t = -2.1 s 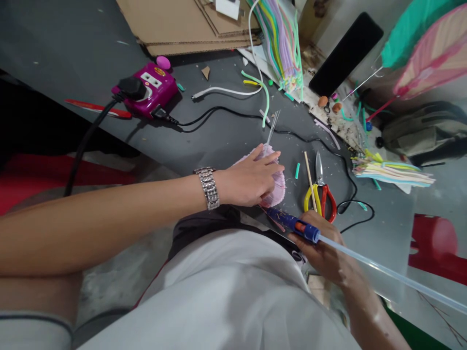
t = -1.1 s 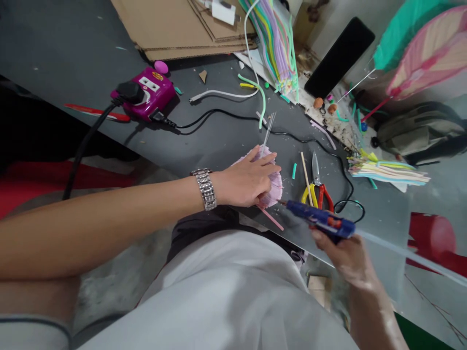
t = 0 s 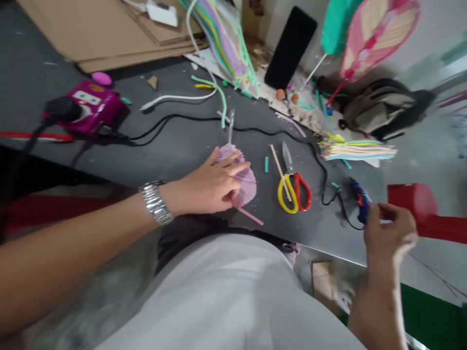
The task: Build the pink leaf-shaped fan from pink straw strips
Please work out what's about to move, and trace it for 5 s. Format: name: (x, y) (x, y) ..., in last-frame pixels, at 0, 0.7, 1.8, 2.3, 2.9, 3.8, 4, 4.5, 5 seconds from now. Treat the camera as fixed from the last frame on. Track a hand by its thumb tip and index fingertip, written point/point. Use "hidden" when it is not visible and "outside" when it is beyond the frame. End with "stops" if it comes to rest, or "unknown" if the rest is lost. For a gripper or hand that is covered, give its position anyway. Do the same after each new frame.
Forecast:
pink leaf-shaped fan: (239, 179) (239, 178) (237, 172) (235, 168) (234, 167) (237, 177) stops
thin wooden stick: (280, 172) (280, 172) (280, 172) (280, 172) (280, 172) (280, 168) (290, 171) (269, 211) (273, 194)
short pink straw strip: (250, 216) (244, 214) (250, 207) (246, 202) (238, 199) (233, 196) (234, 196) (233, 195) hidden
left hand: (231, 201)/(227, 201) (234, 202)/(230, 200) (236, 202)/(236, 196) (238, 202)/(237, 196) (234, 202)/(242, 192) (231, 204)/(231, 197) (233, 204)/(231, 196) (233, 198)/(229, 199) (234, 198)/(232, 200)
right hand: (361, 203)/(361, 206) (250, 220)/(251, 220) (242, 204)/(239, 210) (237, 201)/(237, 206) (237, 199)/(238, 204) (279, 166)/(283, 172) (284, 167)/(287, 162) (266, 211)/(262, 208) (248, 201)/(242, 204)

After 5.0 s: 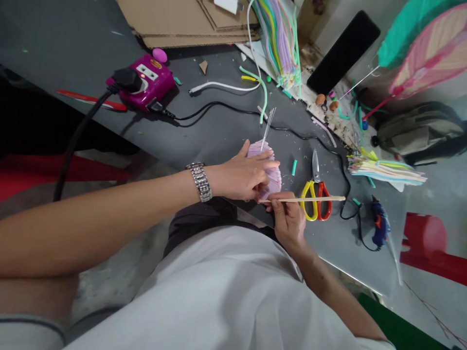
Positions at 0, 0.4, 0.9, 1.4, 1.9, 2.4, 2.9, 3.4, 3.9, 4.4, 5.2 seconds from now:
pink leaf-shaped fan: (267, 174) (266, 171) (266, 173) (266, 172) (265, 172) (266, 172) (265, 176) (253, 178) (262, 176) hidden (299, 215)
thin wooden stick: (303, 199) (298, 210) (297, 206) (292, 207) (290, 205) (283, 202) (316, 153) (306, 143) stops
left hand: (260, 195)/(257, 196) (260, 195)/(257, 197) (260, 194)/(256, 197) (260, 195)/(257, 195) (258, 194)/(256, 196) (259, 196)/(255, 195) (258, 197)/(252, 195) (238, 154)/(241, 155) (224, 174)/(231, 174) unknown
right hand: (275, 200)/(268, 202) (270, 205)/(262, 207) (269, 203)/(263, 206) (268, 203)/(261, 208) (267, 202)/(261, 206) (265, 202)/(261, 209) (305, 168)/(309, 173) (293, 175)/(285, 178) (299, 197)/(287, 199) (346, 243)/(336, 241) (334, 242)/(319, 245)

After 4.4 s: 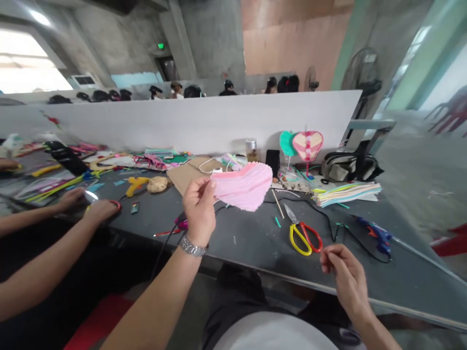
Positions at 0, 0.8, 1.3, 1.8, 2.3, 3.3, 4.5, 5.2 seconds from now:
pink leaf-shaped fan: (244, 186) (278, 243) (281, 247) (282, 251) (283, 252) (284, 256) (283, 259) (278, 262)
left hand: (216, 182)/(213, 182) (261, 225)/(257, 226) (263, 228)/(260, 229) (264, 231)/(260, 230) (265, 231)/(262, 232) (267, 236)/(264, 231) (269, 239)/(266, 234) (265, 238)/(263, 233)
right hand: (327, 252)/(324, 256) (326, 259)/(326, 273) (324, 270)/(321, 266) (342, 276)/(344, 276) (317, 256)/(315, 253) (320, 257)/(322, 254) (327, 255)/(327, 256) (296, 249)/(298, 245)

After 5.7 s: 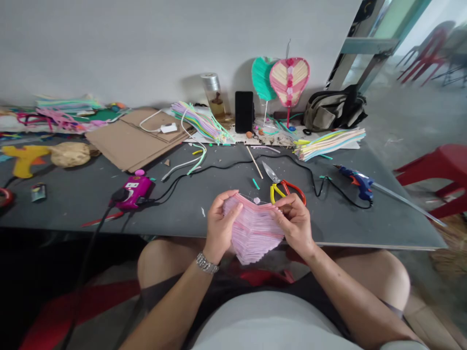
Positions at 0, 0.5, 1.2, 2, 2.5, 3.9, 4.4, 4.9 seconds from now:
left hand: (242, 203)/(236, 195) (244, 205)/(240, 197) (248, 208)/(245, 199) (250, 202)/(249, 202) (250, 203)/(250, 203) (248, 204)/(247, 200) (247, 204)/(246, 209) (250, 207)/(248, 209)
right hand: (270, 211)/(277, 209) (271, 214)/(278, 217) (273, 220)/(278, 216) (274, 222)/(282, 223) (277, 225)/(280, 217) (285, 225)/(284, 221) (283, 225)/(282, 222) (282, 228)/(282, 223)

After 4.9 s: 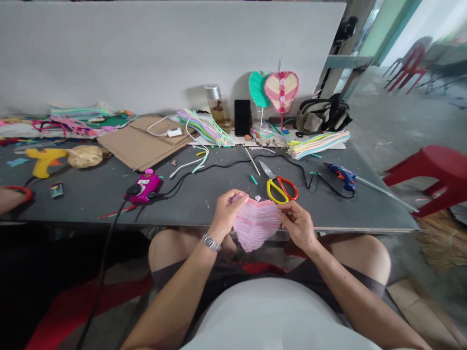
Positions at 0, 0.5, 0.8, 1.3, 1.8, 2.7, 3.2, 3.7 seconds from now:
pink leaf-shaped fan: (255, 223) (258, 219) (258, 217) (256, 217) (255, 220) (234, 223) (204, 235) (217, 234)
red and yellow scissors: (277, 183) (277, 183) (277, 183) (277, 183) (277, 183) (277, 182) (283, 186) (264, 273)
left hand: (249, 197)/(247, 200) (247, 197)/(246, 200) (245, 194)/(245, 197) (243, 193)/(242, 195) (246, 194)/(245, 198) (210, 202)/(214, 200) (213, 199)/(220, 204) (209, 193)/(228, 201)
right hand: (276, 213)/(277, 211) (286, 204)/(283, 209) (288, 202)/(284, 207) (281, 209)/(279, 212) (275, 211)/(277, 214) (283, 195)/(281, 195) (284, 200)/(285, 199) (259, 300)/(271, 290)

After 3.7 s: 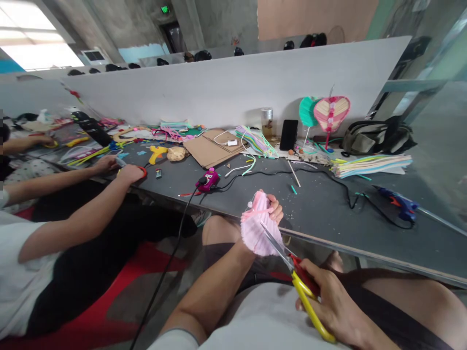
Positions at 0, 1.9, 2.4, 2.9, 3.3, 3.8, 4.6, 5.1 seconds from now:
pink leaf-shaped fan: (260, 227) (266, 230) (267, 229) (268, 228) (261, 229) (286, 221) (285, 205) (280, 186)
red and yellow scissors: (298, 275) (291, 270) (291, 266) (293, 263) (314, 240) (328, 209) (327, 204) (327, 204)
short pink straw strip: hidden (274, 216) (278, 218) (282, 220) (319, 212) hidden hidden hidden
left hand: (258, 191)/(272, 202) (261, 192)/(268, 191) unknown
right hand: (293, 295)/(304, 291) (289, 287)/(298, 283) (289, 277)/(300, 275) (289, 273)/(305, 281) (307, 248)/(317, 254) (333, 215)/(338, 217) (329, 213)/(330, 222) (306, 165)/(307, 174)

